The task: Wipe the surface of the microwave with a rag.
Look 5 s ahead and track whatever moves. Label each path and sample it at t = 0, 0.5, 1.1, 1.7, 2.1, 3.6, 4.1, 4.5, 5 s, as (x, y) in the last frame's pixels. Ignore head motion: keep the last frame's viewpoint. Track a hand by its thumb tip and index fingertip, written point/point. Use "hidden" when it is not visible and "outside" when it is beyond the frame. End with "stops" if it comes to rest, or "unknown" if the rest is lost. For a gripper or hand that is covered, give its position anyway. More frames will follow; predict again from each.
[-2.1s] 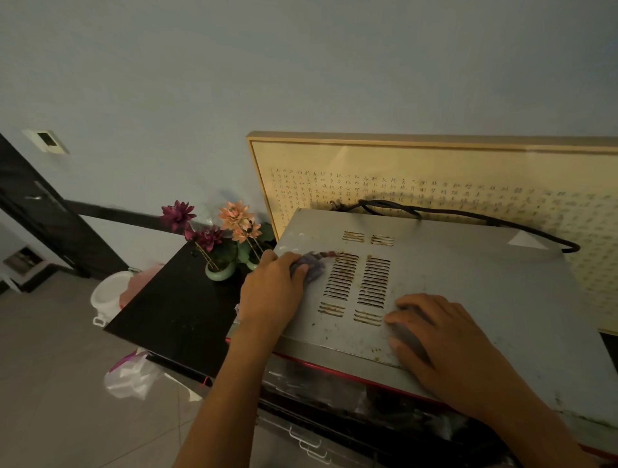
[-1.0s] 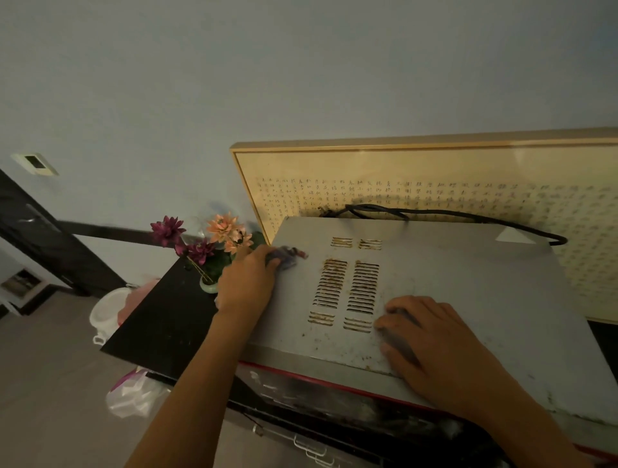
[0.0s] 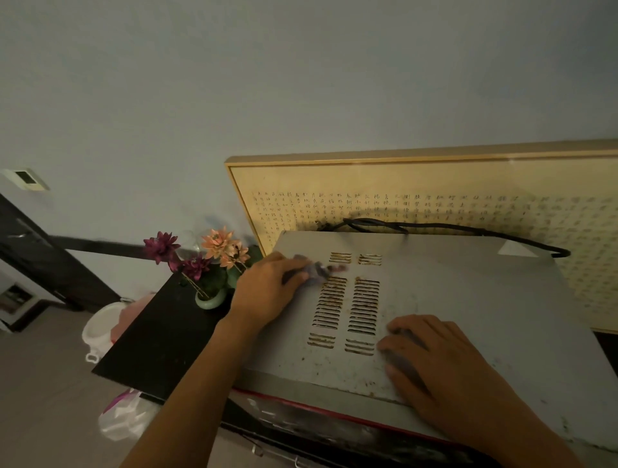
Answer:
small gray-purple rag: (315, 272) (323, 238) (318, 316) (270, 262) (302, 239) (253, 412) (224, 384) (258, 397) (253, 395)
left hand: (302, 269)/(308, 258) (316, 234)/(321, 233) (305, 320)/(314, 303) (262, 263)/(271, 257) (296, 236)/(301, 235) (248, 412)/(252, 402) (215, 387)/(224, 375) (250, 397)/(258, 392) (249, 396)/(255, 390)
right hand: (390, 364)/(383, 349) (390, 365)/(385, 349) (392, 365)/(384, 350) (394, 368)/(388, 353) (396, 365)/(389, 353) (230, 321)/(242, 302) (231, 321)/(241, 304) (229, 319)/(241, 304) (224, 321)/(240, 304)

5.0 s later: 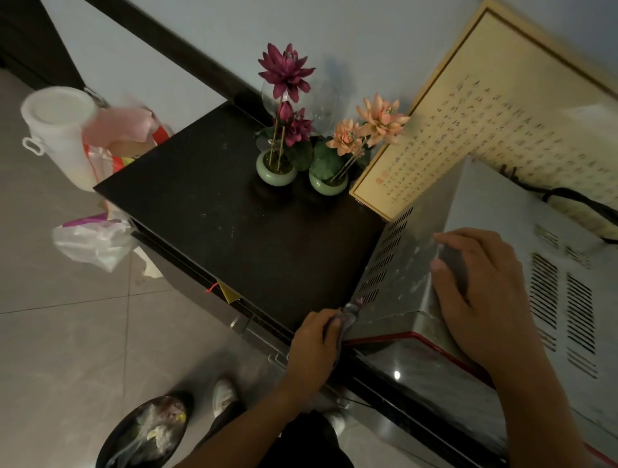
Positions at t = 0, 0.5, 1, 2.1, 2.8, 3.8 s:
small gray-purple rag: (346, 320) (375, 328) (388, 311) (385, 302) (396, 309) (410, 269)
left hand: (339, 318)/(349, 316) (362, 322)/(374, 310) (380, 306)/(397, 303) (372, 302)/(382, 289) (381, 301)/(392, 291) (402, 268)/(410, 264)

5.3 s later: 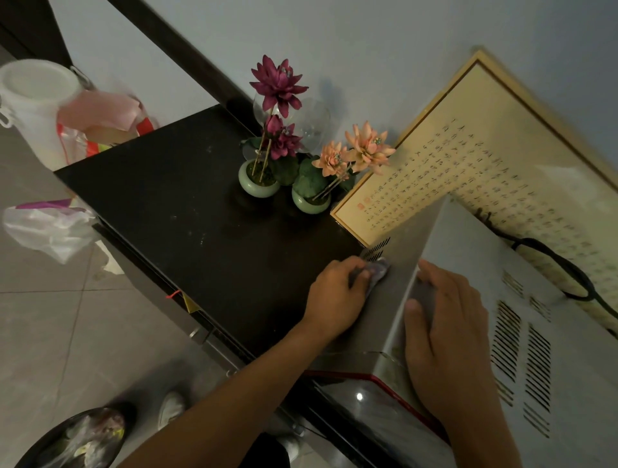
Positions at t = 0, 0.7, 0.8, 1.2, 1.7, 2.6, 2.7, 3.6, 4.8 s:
small gray-purple rag: (375, 273) (372, 334) (372, 330) (413, 235) (378, 275) (434, 205) (438, 211) (395, 277) (345, 274)
left hand: (368, 269)/(372, 269) (360, 330)/(372, 319) (361, 325)/(373, 318) (401, 232)/(408, 226) (369, 273)/(375, 267) (420, 202)/(431, 200) (419, 208)/(430, 209) (382, 273)/(394, 263) (340, 273)/(344, 276)
right hand: (413, 302)/(419, 267) (415, 301)/(416, 278) (415, 301)/(417, 277) (421, 303)/(428, 273) (433, 299)/(434, 283) (431, 298)/(432, 282) (429, 297)/(430, 281) (430, 296)/(431, 282) (424, 298)/(429, 284)

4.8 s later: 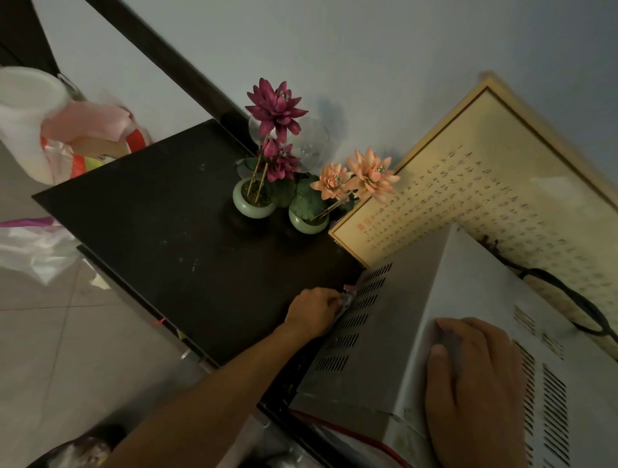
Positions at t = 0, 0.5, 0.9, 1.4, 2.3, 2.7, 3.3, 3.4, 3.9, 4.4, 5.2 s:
small gray-purple rag: (345, 299) (312, 362) (323, 402) (300, 393) (277, 417) outside outside outside (306, 442) (324, 453) (324, 455)
left hand: (340, 299)/(344, 301) (306, 359)/(311, 365) (315, 403)/(332, 399) (292, 389)/(304, 382) (279, 434)/(286, 423) (299, 454)/(314, 446) outside (363, 466)/(375, 467) (305, 437)/(312, 437) (335, 455)/(329, 453) (324, 454)/(325, 457)
right hand: (437, 348)/(440, 326) (437, 347)/(440, 325) (438, 348)/(441, 327) (439, 349)/(442, 326) (436, 351)/(442, 331) (460, 389)/(450, 356) outside outside outside/(545, 465) outside/(539, 454) outside/(539, 455)

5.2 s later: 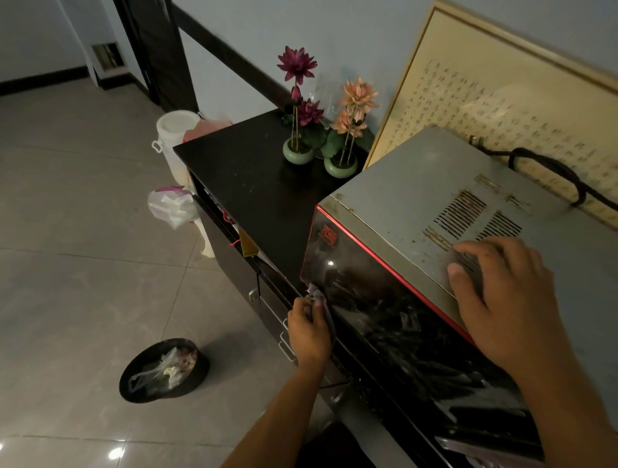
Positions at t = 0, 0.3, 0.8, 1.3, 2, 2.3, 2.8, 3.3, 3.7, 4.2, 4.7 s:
small gray-purple rag: (318, 300) (327, 265) (322, 307) (351, 295) (383, 274) (332, 306) (367, 300) (344, 324) (365, 296) (342, 329) (402, 294)
left hand: (317, 297)/(320, 304) (331, 270)/(330, 271) (325, 301)/(323, 308) (355, 305)/(352, 299) (383, 283)/(379, 271) (335, 308)/(334, 310) (369, 304)/(371, 308) (344, 326)/(344, 325) (368, 304)/(367, 299) (345, 339)/(342, 333) (403, 303)/(400, 293)

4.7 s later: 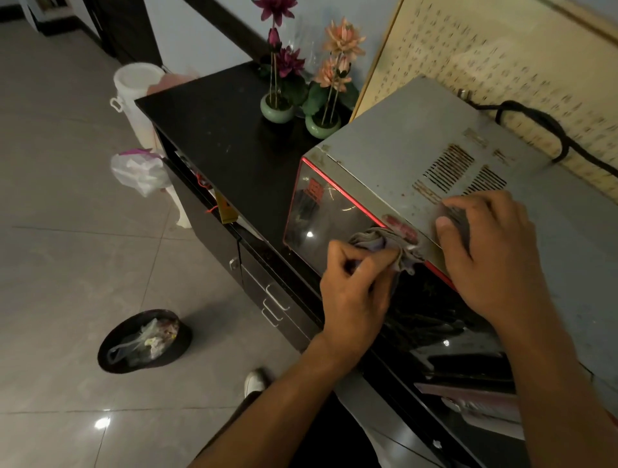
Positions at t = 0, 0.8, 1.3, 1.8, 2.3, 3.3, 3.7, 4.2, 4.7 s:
small gray-purple rag: (391, 248) (364, 273) (353, 304) (385, 287) (339, 294) (426, 286) (366, 330) (429, 313) (377, 319)
left hand: (392, 257)/(389, 247) (363, 279)/(364, 276) (350, 306)/(351, 300) (384, 288)/(384, 282) (336, 291)/(337, 286) (422, 291)/(418, 283) (366, 327)/(366, 324) (433, 315)/(423, 308) (371, 316)/(375, 315)
right hand: (444, 222)/(450, 205) (446, 223)/(450, 207) (447, 223)/(449, 207) (450, 225)/(450, 208) (451, 225)/(450, 210) (601, 320)/(577, 282) (566, 325)/(557, 289) (616, 315)/(585, 276) outside/(605, 281)

